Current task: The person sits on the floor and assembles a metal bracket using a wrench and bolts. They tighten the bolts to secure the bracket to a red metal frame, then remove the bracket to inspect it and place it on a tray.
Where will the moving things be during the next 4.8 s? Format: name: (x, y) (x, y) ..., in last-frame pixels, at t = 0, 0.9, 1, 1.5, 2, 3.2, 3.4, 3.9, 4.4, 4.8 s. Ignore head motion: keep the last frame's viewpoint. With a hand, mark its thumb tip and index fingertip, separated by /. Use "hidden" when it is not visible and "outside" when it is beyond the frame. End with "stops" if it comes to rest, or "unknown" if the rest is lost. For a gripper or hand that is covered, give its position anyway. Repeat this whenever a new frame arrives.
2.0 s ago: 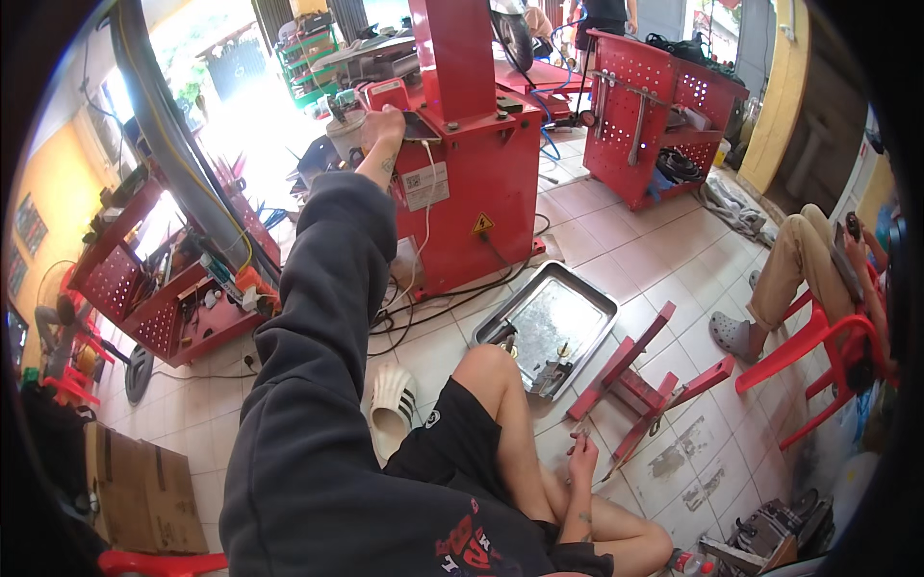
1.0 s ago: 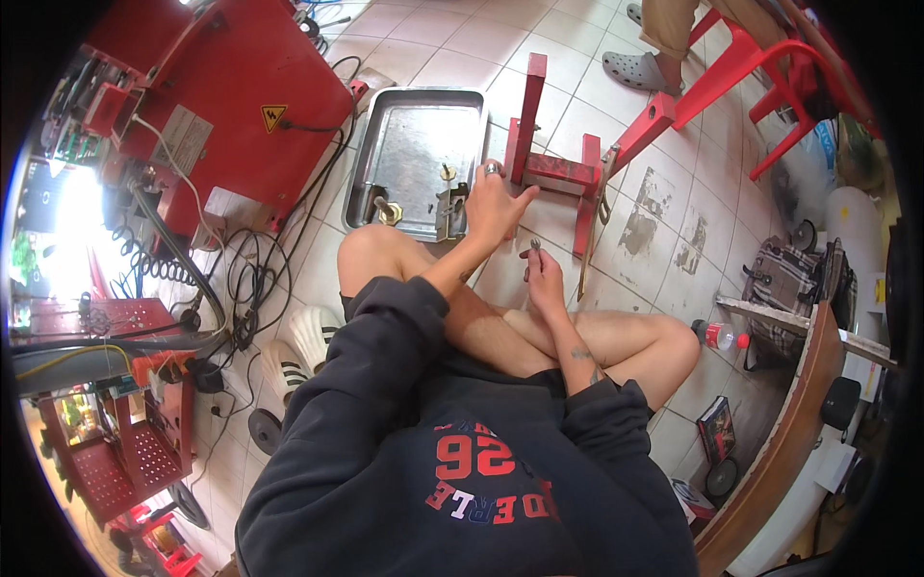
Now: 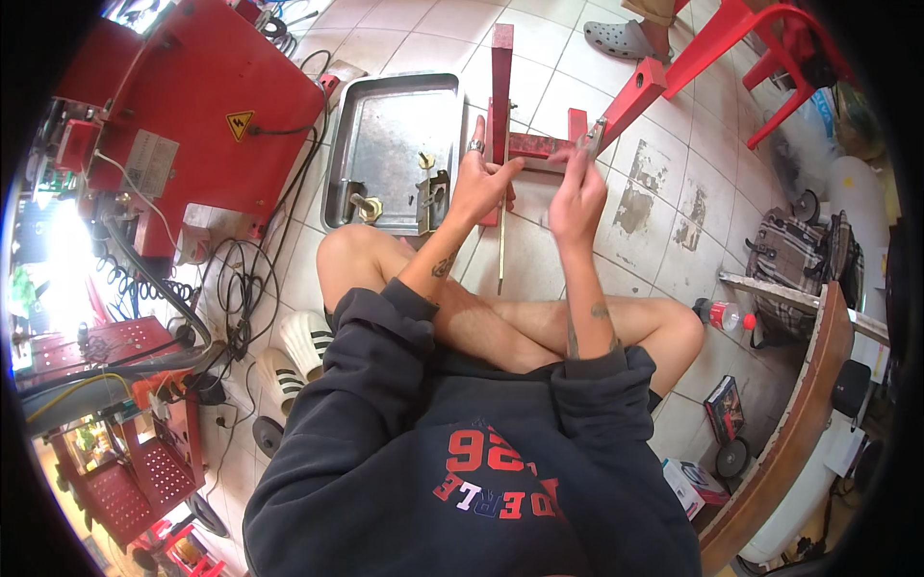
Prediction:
red metal stand with curved arms: (537, 149) (528, 142) (528, 143) (548, 146) (551, 148) (529, 145) (545, 149) (545, 149) (525, 141) (558, 150)
steel combination wrench: (591, 141) (546, 120) (545, 120) (523, 137) (517, 129) (518, 103) (524, 92) (525, 97) (522, 114) (530, 116)
left hand: (520, 167)/(476, 125) (516, 154)/(487, 104) (517, 154)/(487, 107) (517, 153)/(491, 105) (513, 152)/(493, 108) (516, 144)/(490, 107) (520, 146)/(493, 107) (521, 148)/(491, 109) (515, 146)/(485, 107) (521, 147)/(493, 110)
right hand: (579, 147)/(557, 160) (552, 113)/(543, 114) (551, 115)/(542, 114) (525, 152)/(529, 133) (514, 161)/(524, 140) (524, 92)/(524, 101) (525, 43)/(526, 54) (493, 34)/(496, 37) (501, 78)/(492, 84) (516, 88)/(504, 109)

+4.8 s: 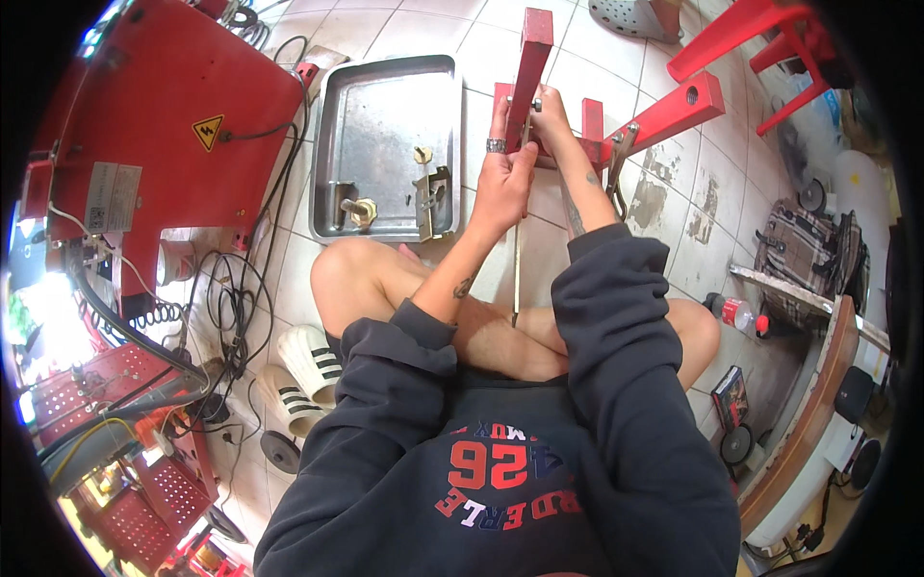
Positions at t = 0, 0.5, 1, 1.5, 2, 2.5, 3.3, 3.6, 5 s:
red metal stand with curved arms: (577, 150) (558, 151) (565, 150) (545, 150) (590, 157) (580, 155) (579, 154) (585, 153) (577, 141)
steel combination wrench: (536, 104) (557, 88) (582, 126) (556, 100) (534, 122) (529, 120) (549, 85) (560, 67) hidden
left hand: (534, 145)/(500, 102) (534, 144)/(499, 100) (532, 147)/(503, 104) (526, 144)/(495, 101) (528, 135)/(491, 94) (524, 150)/(509, 116) (525, 151)/(517, 125) (527, 145)/(497, 102) (527, 158)/(497, 116)
right hand: (520, 73)/(507, 96) (569, 56)/(591, 47) (608, 64)/(608, 59) (583, 60)/(576, 72) (532, 133)/(527, 136) (499, 136)/(511, 151) (517, 73)/(516, 95) (538, 48)/(564, 27) (531, 48)/(512, 68)

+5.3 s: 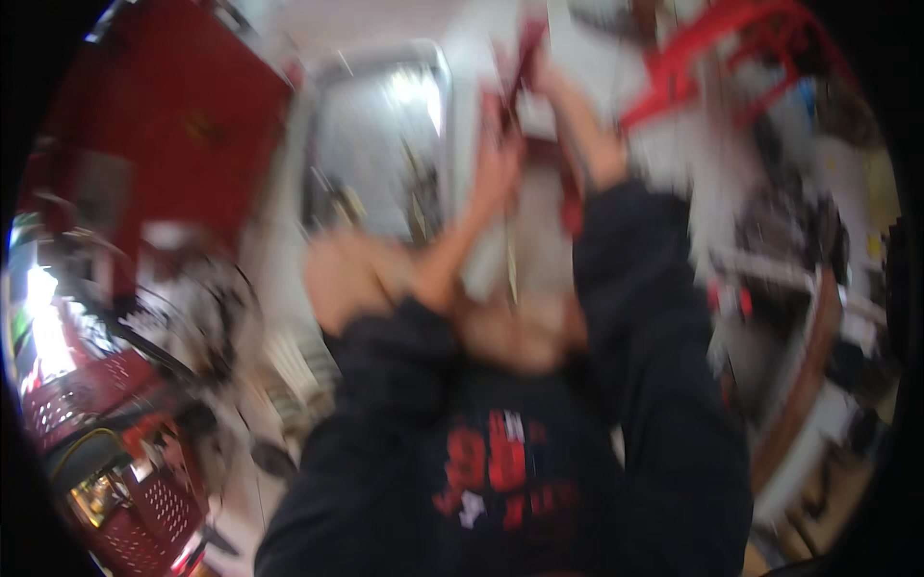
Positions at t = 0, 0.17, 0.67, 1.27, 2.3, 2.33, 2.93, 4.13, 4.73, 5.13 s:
red metal stand with curved arms: (546, 147) (579, 149) (617, 139) (598, 144) (572, 140) (573, 139) (573, 139) (540, 172) stops
steel combination wrench: hidden hidden hidden (617, 92) (626, 281) (626, 283) (639, 290) (603, 248) (671, 274) (625, 325)
left hand: (526, 142)/(507, 102) (547, 138)/(520, 87) (564, 139)/(555, 118) (555, 136)/(530, 91) (548, 128)/(521, 85) (549, 129)/(522, 86) (547, 127)/(531, 96) (471, 206)/(521, 211) (536, 359)/(547, 338) (614, 304)/(611, 293)
right hand: (525, 16)/(516, 25) outside/(525, 6) (554, 10)/(552, 14) (600, 41)/(583, 53) (623, 233)/(598, 235) (624, 235)/(600, 238) (644, 240)/(612, 242) (584, 239)/(572, 238) (699, 253)/(674, 248) (637, 327)/(632, 318)

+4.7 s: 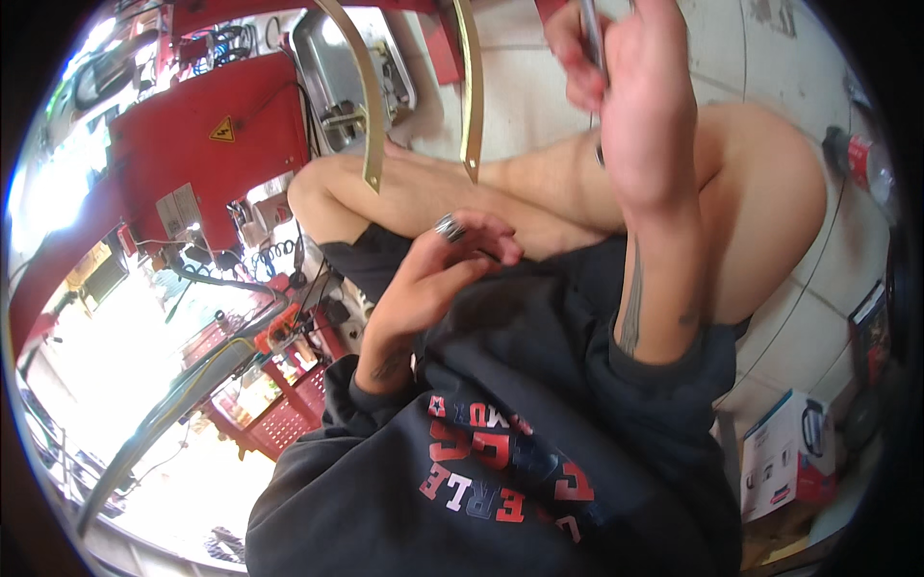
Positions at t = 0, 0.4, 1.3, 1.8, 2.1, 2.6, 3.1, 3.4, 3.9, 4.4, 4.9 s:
red metal stand with curved arms: (484, 12) (484, 12) outside outside outside outside outside outside outside outside outside
steel combination wrench: (593, 50) (428, 198) outside outside outside outside outside outside outside outside outside
left hand: (478, 251)/(497, 219) (352, 179)/(366, 159) outside outside outside outside outside outside outside outside outside
right hand: outside (491, 193)/(460, 177) outside outside outside outside outside outside outside outside outside

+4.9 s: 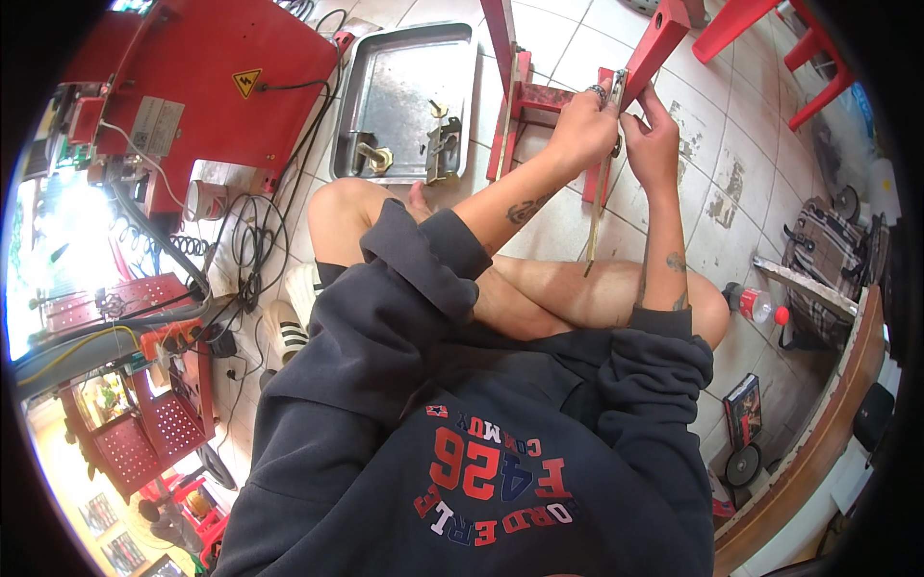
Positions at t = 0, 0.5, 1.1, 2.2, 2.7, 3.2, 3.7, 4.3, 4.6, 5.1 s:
red metal stand with curved arms: (546, 100) (545, 99) (548, 98) (538, 95) (538, 93) (541, 97) (536, 94) (587, 106) (587, 117) (596, 117)
steel combination wrench: (614, 95) (614, 86) (621, 101) (621, 107) (611, 114) (612, 114) (609, 109) (576, 102) (578, 97) (592, 77)
left hand: (610, 103)/(606, 84) (609, 96)/(595, 74) (624, 114)/(617, 114) (630, 132)/(604, 86) (622, 134)/(601, 84) (619, 133)/(607, 81) (619, 122)/(603, 94) (598, 70)/(586, 57) (593, 73)/(587, 71) (599, 94)/(591, 63)
right hand: (626, 110)/(638, 74) (629, 111)/(639, 71) (631, 114)/(637, 74) (600, 149)/(625, 88) (586, 171)/(598, 139) (585, 178)/(619, 117) (583, 175)/(606, 118) (579, 171)/(611, 117) (579, 172)/(610, 117) (587, 165)/(624, 100)

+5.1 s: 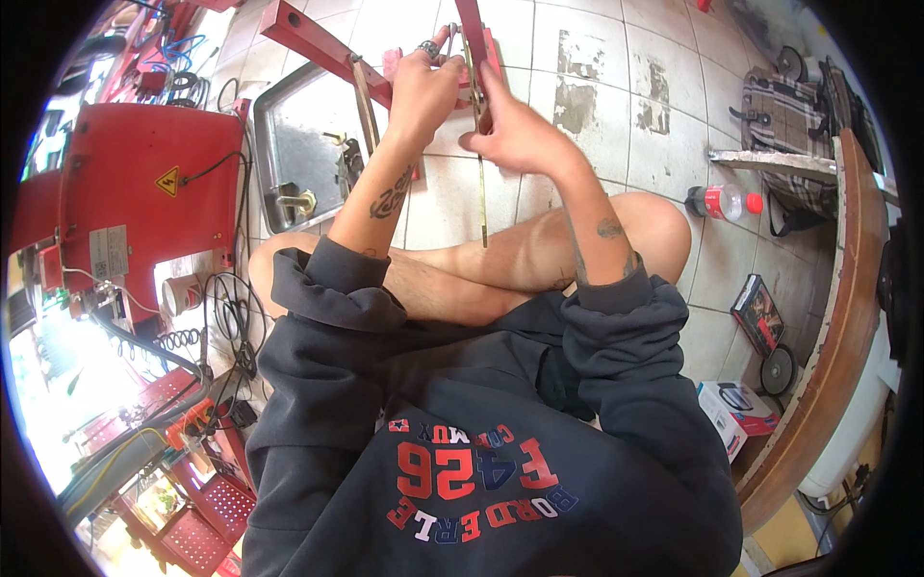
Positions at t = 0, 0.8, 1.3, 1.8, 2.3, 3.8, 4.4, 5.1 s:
red metal stand with curved arms: (463, 84) (402, 85) (397, 84) (406, 79) (403, 81) (440, 82) stops
steel combination wrench: (449, 46) (469, 61) (465, 56) (454, 77) (464, 63) (428, 23) (435, 16) (437, 19)
left hand: (460, 60)/(446, 33) (485, 64)/(456, 48) (486, 57)/(452, 39) (470, 63)/(472, 68) (501, 80)/(471, 63) (431, 8)/(450, 31) (439, 2)/(451, 21) outside
right hand: (472, 134)/(489, 53) (470, 139)/(499, 36) stops

